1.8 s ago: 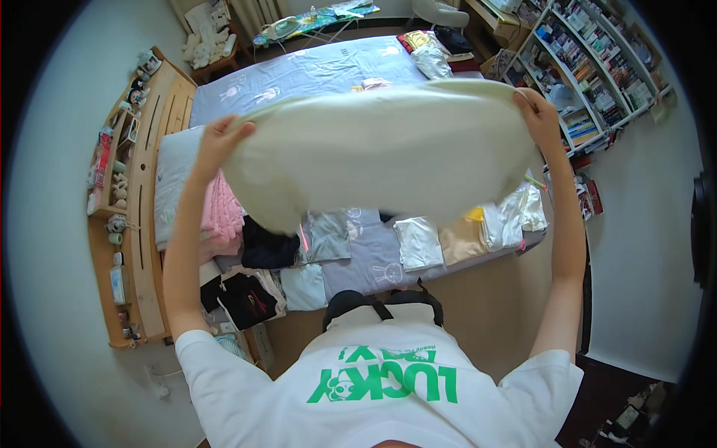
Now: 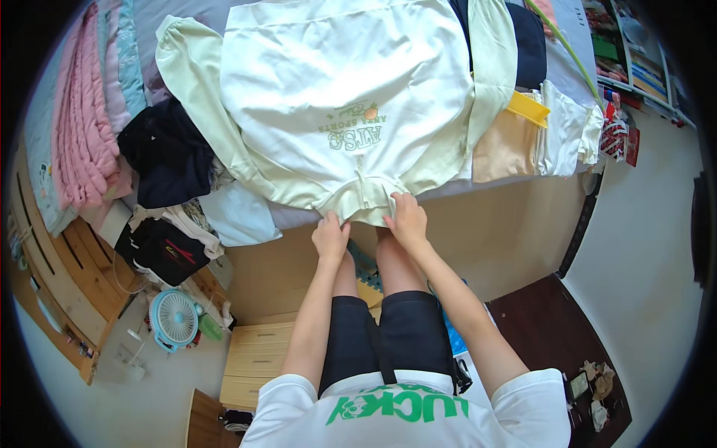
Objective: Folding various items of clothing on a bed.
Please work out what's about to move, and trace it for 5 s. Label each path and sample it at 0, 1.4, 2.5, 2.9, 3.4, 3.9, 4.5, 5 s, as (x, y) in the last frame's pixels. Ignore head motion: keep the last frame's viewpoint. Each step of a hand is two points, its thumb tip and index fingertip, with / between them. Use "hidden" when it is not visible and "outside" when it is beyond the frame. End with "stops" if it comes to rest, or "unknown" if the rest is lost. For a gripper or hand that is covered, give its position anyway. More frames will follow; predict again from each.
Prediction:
white and pale green collared sweatshirt: (347, 99) (348, 89) (331, 73) (339, 96) (366, 85) (368, 103) (367, 104) (352, 102)
left hand: (346, 225)/(338, 224) (247, 42)/(251, 17) (192, 44)/(174, 35) (170, 56)/(170, 60) (325, 122)/(310, 136) (385, 197)/(393, 174) (310, 114)/(301, 101) (272, 138)/(254, 109)
right hand: (391, 214)/(393, 204) (436, 23)/(432, 6) (394, 28)/(386, 5) (406, 242)/(410, 239) (405, 282)/(417, 278) (458, 234)/(466, 222) (454, 164)/(455, 150) (423, 112)/(433, 104)

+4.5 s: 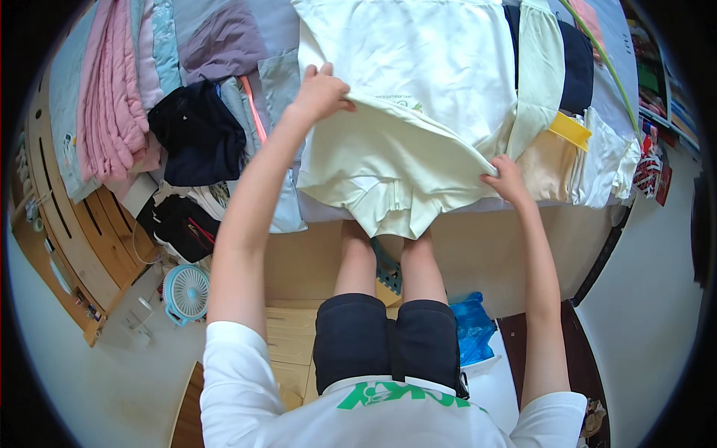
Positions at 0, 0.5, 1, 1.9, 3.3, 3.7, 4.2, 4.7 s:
white and pale green collared sweatshirt: (406, 106) (391, 102) (388, 97) (394, 96) (400, 93) (411, 89) (415, 85) (417, 78)
left hand: (346, 110)/(338, 96) (304, 131)/(288, 99) (279, 190)/(287, 165) (335, 174)/(338, 150) (466, 142)/(474, 118) (484, 146)/(488, 128) (530, 90)/(509, 78) (524, 91)/(529, 83)
right hand: (487, 178)/(490, 165) (462, 121)/(473, 114) (492, 118)/(494, 115) (482, 126)/(488, 132) (528, 125)/(538, 112) (504, 98)/(512, 79) (502, 132)/(501, 124) (457, 136)/(468, 117)

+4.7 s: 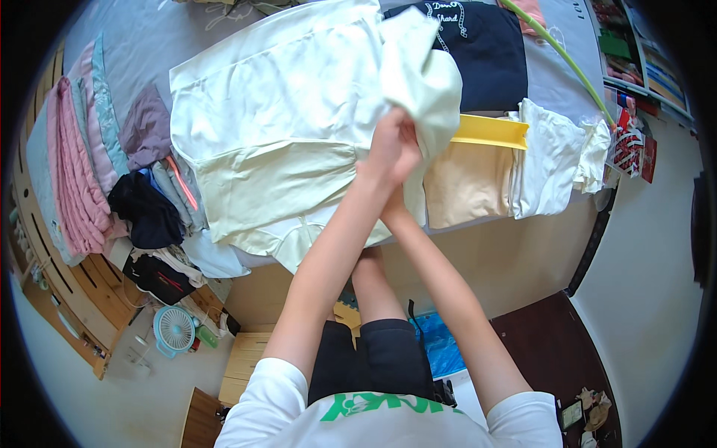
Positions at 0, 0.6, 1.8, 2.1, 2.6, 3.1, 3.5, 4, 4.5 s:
left hand: (411, 113)/(422, 99) (227, 208)/(238, 185) (229, 209)/(218, 201) (295, 193)/(292, 166) (280, 257)/(282, 235) (272, 249)/(274, 242) (248, 186)/(247, 175) (245, 214)/(251, 194) (233, 223)/(238, 209)
right hand: (353, 177)/(366, 151) (352, 174)/(375, 147) (378, 235)/(384, 216) (318, 179)/(310, 153) (373, 237)/(358, 217) (369, 240)/(357, 232) (370, 165)/(360, 150) (380, 202)/(362, 184) (390, 198)/(378, 189)

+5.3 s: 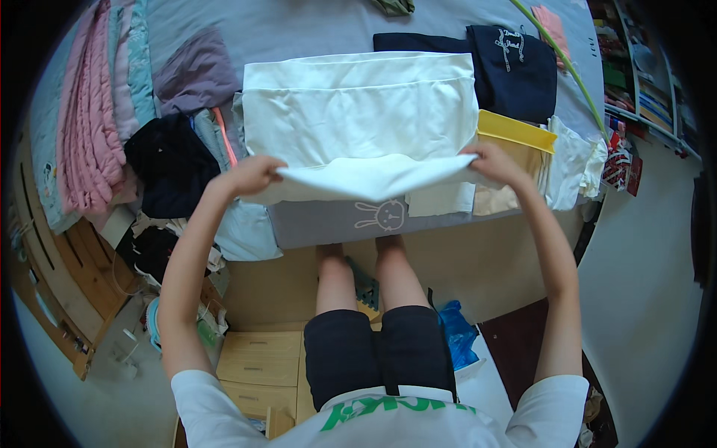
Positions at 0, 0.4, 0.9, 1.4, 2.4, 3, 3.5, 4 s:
white and pale green collared sweatshirt: (362, 132) (356, 119) (357, 113) (360, 114) (359, 112) (361, 147) (354, 145) (356, 143)
left hand: (276, 182)/(282, 174) (268, 122)/(266, 110) (273, 88)/(270, 71) (273, 87)/(278, 71) (292, 82)/(285, 70) (288, 163)/(288, 155) (370, 133)/(368, 106) (335, 141)/(328, 114)
right hand: (472, 166)/(460, 157) (455, 108)/(448, 94) (432, 88)/(431, 74) (424, 82)/(420, 68) (418, 81)/(419, 65) (431, 147)/(432, 136) (394, 130)/(395, 100) (456, 138)/(462, 122)

